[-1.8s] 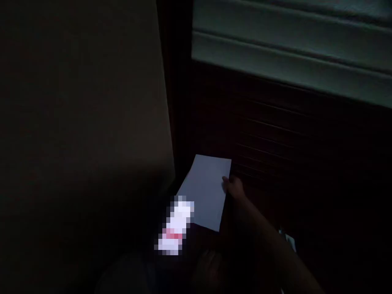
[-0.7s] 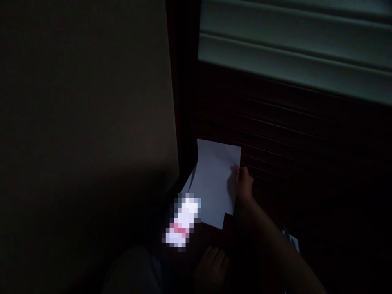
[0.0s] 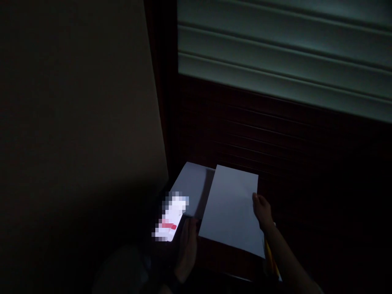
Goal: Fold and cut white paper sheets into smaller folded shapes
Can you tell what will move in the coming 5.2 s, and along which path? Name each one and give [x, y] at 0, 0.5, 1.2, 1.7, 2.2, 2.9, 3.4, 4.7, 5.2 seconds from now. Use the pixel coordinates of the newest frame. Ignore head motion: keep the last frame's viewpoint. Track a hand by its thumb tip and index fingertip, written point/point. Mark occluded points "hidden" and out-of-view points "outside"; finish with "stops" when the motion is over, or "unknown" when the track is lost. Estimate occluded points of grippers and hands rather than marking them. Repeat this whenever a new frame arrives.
white paper sheet: [234, 207] [231, 225] [230, 235] [234, 237] [233, 248] [236, 229] [231, 238] [227, 264] [229, 269]
left hand: [196, 229]/[199, 221] [214, 221]/[217, 220] stops
right hand: [255, 195]/[253, 200] [253, 228]/[247, 222] [251, 235]/[244, 227] [254, 235]/[248, 226] [257, 243]/[251, 233] [259, 234]/[255, 228] [258, 266]/[247, 243] [233, 237]/[242, 215] [234, 224]/[233, 215]

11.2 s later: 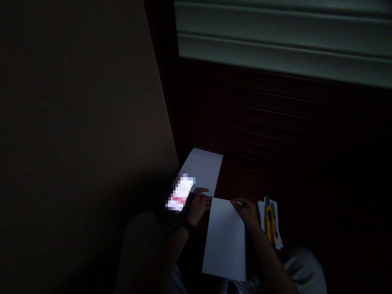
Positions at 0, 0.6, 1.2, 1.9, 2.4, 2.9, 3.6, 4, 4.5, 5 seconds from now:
white paper sheet: [225, 237] [225, 237] [226, 238] [227, 238] [224, 236] [224, 234] [224, 225] [227, 215] [228, 215] [227, 210]
left hand: [208, 196]/[210, 194] [215, 200]/[216, 196] [215, 200]/[216, 198] [216, 200]/[216, 198] [213, 198]/[214, 196] [213, 198]/[214, 196] [215, 200]/[215, 200] [216, 203]/[218, 197] [217, 203]/[220, 195] [215, 199]/[218, 192]
right hand: [234, 202]/[233, 202] [234, 201]/[233, 201] [234, 201]/[233, 202] [233, 202]/[233, 201] [235, 200]/[235, 198] [237, 200]/[237, 197] [239, 200]/[243, 192] [245, 198]/[251, 193] [245, 197]/[252, 193] [234, 206]/[236, 198]

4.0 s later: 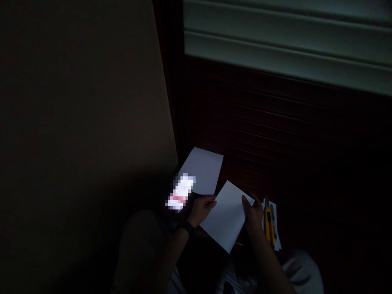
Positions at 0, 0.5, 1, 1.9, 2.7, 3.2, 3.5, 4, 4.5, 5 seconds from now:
white paper sheet: [227, 215] [228, 215] [228, 210] [235, 207] [236, 209] [236, 209] [236, 209] [231, 208] stops
right hand: [245, 198]/[252, 194] [246, 197]/[252, 194] [235, 206]/[237, 198] [241, 205]/[248, 196] [244, 204]/[246, 197] unknown

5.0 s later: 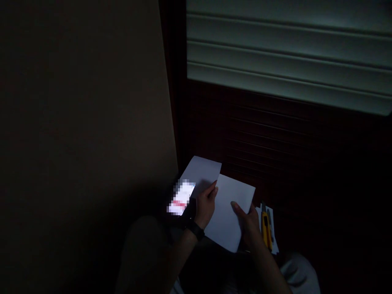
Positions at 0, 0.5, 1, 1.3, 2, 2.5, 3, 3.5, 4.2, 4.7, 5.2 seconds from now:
left hand: [217, 190]/[218, 181] [217, 190]/[217, 181] [214, 190]/[214, 183] [213, 191]/[213, 185] [212, 189]/[211, 185] [212, 189]/[211, 184] [216, 191]/[216, 184] [218, 202]/[219, 195] [219, 203]/[219, 194] [217, 188]/[217, 180] [218, 186]/[218, 182]
right hand: [237, 206]/[241, 196] [236, 205]/[237, 198] [236, 205]/[237, 196] [238, 205]/[238, 197] [237, 210]/[238, 201] [236, 209]/[239, 201] [238, 207]/[241, 196] [243, 205]/[247, 196] [243, 206]/[245, 198] [240, 211]/[243, 200] [241, 214]/[243, 202]

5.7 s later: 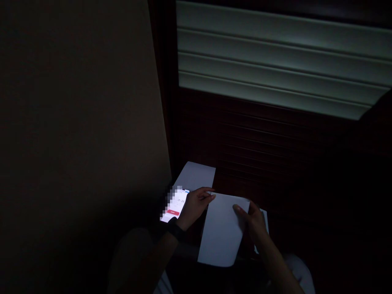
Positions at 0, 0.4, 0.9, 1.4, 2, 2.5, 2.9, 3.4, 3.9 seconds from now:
white paper sheet: [224, 229] [224, 231] [224, 234] [224, 231] [228, 219] [231, 215] [228, 216] [226, 214] [223, 211]
left hand: [214, 195]/[215, 191] [215, 197]/[215, 192] [215, 197]/[216, 193] [213, 195]/[216, 192] [211, 203]/[214, 199] [215, 213]/[215, 203] [210, 208]/[210, 204] [208, 207]/[208, 202] [206, 206]/[206, 202]
right hand: [239, 207]/[239, 201] [239, 208]/[238, 205] [239, 208]/[237, 206] [237, 215]/[236, 206] [239, 213]/[239, 204] [239, 212]/[241, 204] [237, 213]/[240, 202] [239, 212]/[237, 209] [240, 212]/[237, 213]

